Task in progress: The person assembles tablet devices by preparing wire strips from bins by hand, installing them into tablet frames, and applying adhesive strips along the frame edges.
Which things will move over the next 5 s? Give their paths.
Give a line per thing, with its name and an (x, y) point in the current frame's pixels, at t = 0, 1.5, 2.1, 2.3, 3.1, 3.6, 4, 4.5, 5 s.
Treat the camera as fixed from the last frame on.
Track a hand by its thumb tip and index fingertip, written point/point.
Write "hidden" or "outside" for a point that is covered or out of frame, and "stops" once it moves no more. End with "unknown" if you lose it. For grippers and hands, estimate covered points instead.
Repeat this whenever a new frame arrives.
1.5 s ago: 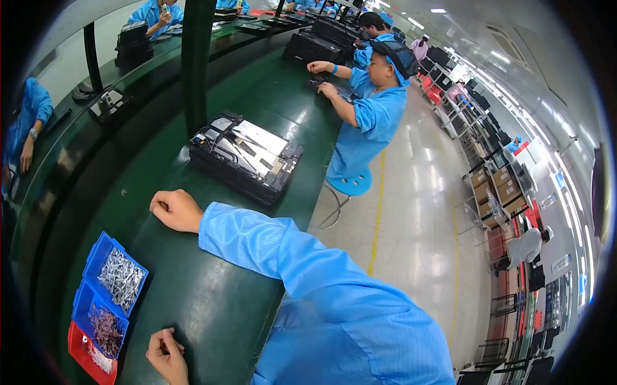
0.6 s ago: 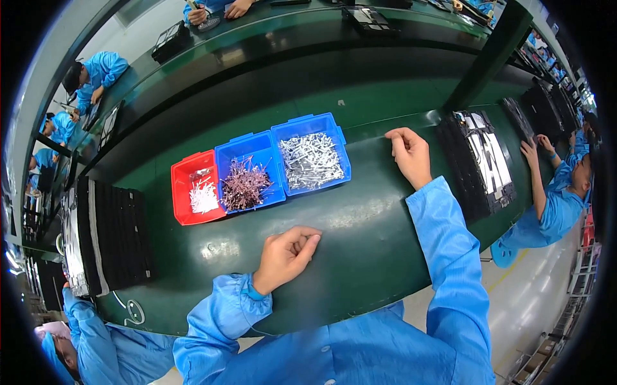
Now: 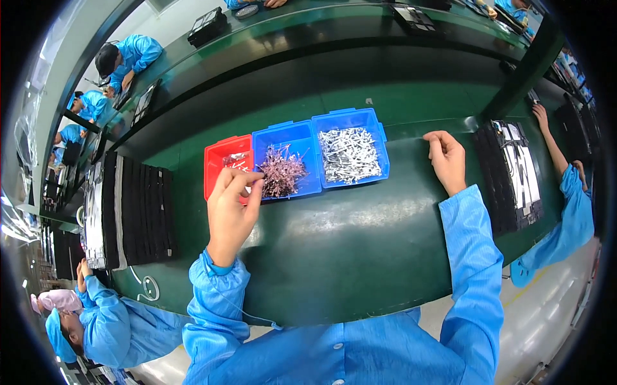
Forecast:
thin pinkish wire strip: (262, 174) (239, 156) (241, 155) (240, 155) (336, 224) (331, 226) (334, 225) (339, 233) (340, 232)
left hand: (257, 183)/(256, 177) (252, 163)/(248, 163) (250, 163)/(245, 162) (243, 160)/(243, 158) (329, 226)/(332, 224) (317, 220)/(320, 221) (319, 224)/(322, 223) (334, 237)/(335, 229) (335, 238)/(335, 229)
right hand: (431, 136)/(426, 139) (431, 136)/(426, 139) (431, 135)/(425, 138) (430, 135)/(425, 138) (341, 234)/(341, 225) (344, 235)/(343, 230) (343, 238)/(344, 221) (344, 239)/(345, 232) (347, 236)/(349, 232)

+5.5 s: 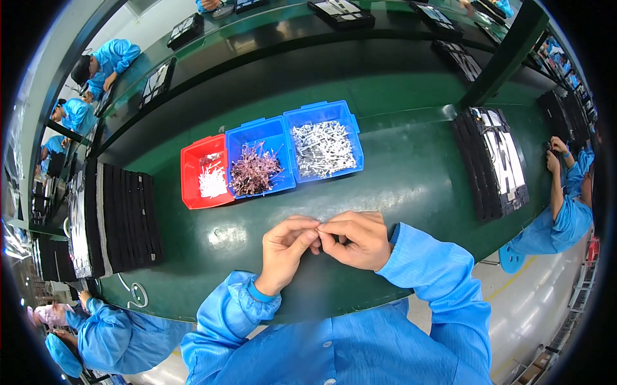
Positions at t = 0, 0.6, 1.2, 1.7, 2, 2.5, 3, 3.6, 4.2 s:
black tablet frame with silver interior: (458, 61) (458, 61) (458, 61) (458, 61) (409, 48) (415, 56) (404, 159) (402, 235) (376, 264)
thin pinkish wire strip: (318, 227) (317, 229) (327, 220) (337, 226) (339, 224) (339, 218) (335, 221) (395, 221) (371, 271)
left hand: (313, 234)/(316, 224) (309, 232)/(310, 224) (310, 220)/(310, 219) (321, 228)/(321, 223) (323, 225)/(324, 223) (325, 223)/(324, 219) (321, 226)/(321, 222) (386, 226)/(385, 220) (361, 275)/(361, 270)
right hand: (323, 232)/(324, 227) (324, 234)/(327, 230) (421, 120)/(424, 110) (439, 79)/(454, 91) (445, 77)/(442, 79) (436, 78)/(421, 80) (410, 230)/(408, 209) (452, 217)/(460, 200) (398, 253)/(418, 233)

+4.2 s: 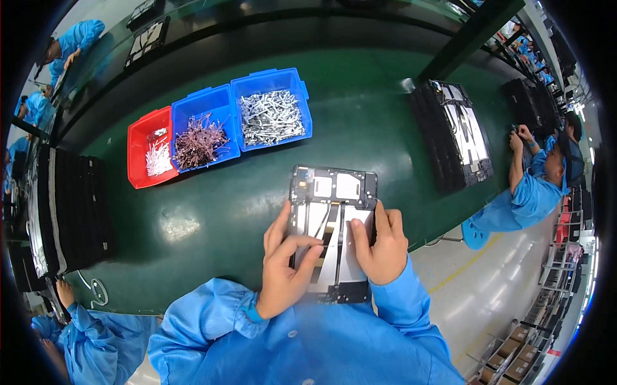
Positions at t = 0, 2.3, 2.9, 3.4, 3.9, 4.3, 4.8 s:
black tablet frame with silver interior: (333, 234) (294, 237) stops
thin pinkish wire strip: (329, 244) (250, 214) (252, 216) (251, 218) (250, 218) (251, 219) (256, 217)
left hand: (318, 249)/(317, 243) (239, 219)/(234, 205) (246, 219)/(244, 218) stops
right hand: (357, 224)/(377, 204) (267, 220)/(267, 214) (267, 221)/(264, 216) (265, 222)/(265, 217) (265, 223)/(267, 219) (266, 224)/(270, 222) (270, 221)/(274, 216)

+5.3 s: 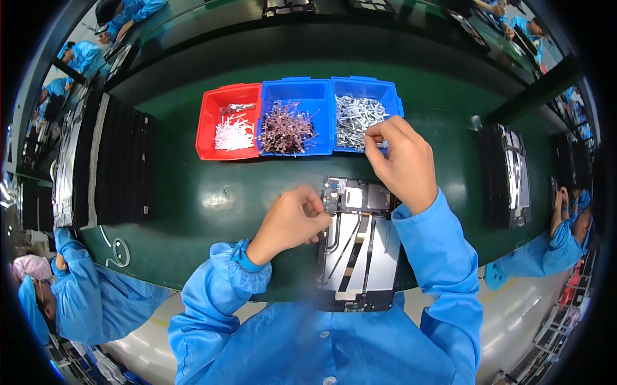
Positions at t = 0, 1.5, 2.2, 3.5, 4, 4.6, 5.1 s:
black tablet frame with silver interior: (360, 244) (360, 244) (360, 244) (361, 251) (326, 199) (349, 219) (351, 214)
small white adhesive strip: (367, 138) (335, 193) (328, 210) (387, 233) (438, 237) (387, 292) (392, 282)
left hand: (326, 216)/(316, 213) (324, 200)/(324, 198) (318, 201)/(318, 204) (332, 253)/(332, 234) (336, 259)/(334, 234) (352, 251)/(355, 225) (350, 241)/(348, 206)
right hand: (371, 145)/(372, 143) (341, 201)/(340, 194) (336, 211)/(338, 206) (384, 238)/(387, 237) (441, 237)/(442, 232) (388, 293)/(396, 288) (395, 281)/(403, 279)

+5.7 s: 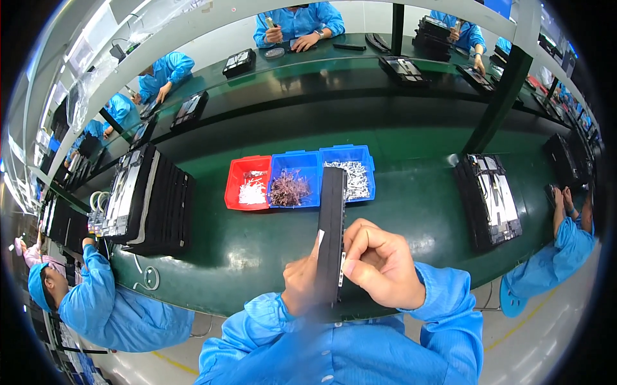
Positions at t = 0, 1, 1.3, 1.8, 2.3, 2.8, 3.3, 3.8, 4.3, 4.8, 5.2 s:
black tablet frame with silver interior: (331, 239) (336, 239) (339, 243) (331, 247) (351, 240) (497, 194) (500, 195) (484, 187) stops
small white adhesive strip: (342, 269) (349, 271) (354, 273) (348, 273) hidden hidden hidden hidden hidden hidden hidden
left hand: (335, 262)/(325, 233) (337, 262)/(326, 232) (338, 266)/(330, 235) (332, 274)/(330, 256) (314, 249)/(320, 230) (330, 236)/(330, 233) unknown
right hand: (343, 271)/(348, 268) (349, 262)/(352, 253) (352, 264)/(356, 252) (349, 291)/(355, 254) (398, 260)/(398, 231) (529, 215)/(527, 205) (528, 210)/(524, 206) (526, 197)/(526, 195) (414, 167)/(411, 170) (420, 167)/(416, 169) unknown

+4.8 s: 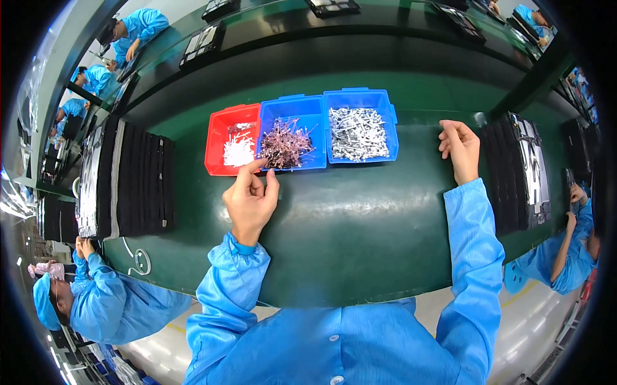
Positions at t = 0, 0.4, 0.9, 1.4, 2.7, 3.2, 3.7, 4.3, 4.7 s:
thin pinkish wire strip: (265, 162) (260, 161) (264, 169) (336, 208) (339, 210) (339, 214) (340, 212) (337, 215) (336, 217)
left hand: (269, 172)/(265, 162) (259, 166)/(256, 160) (253, 165)/(253, 159) (323, 212)/(326, 204) (330, 217)/(333, 206) (333, 218)/(338, 209) (333, 217)/(335, 211) (330, 218)/(332, 213) (331, 220)/(330, 217)

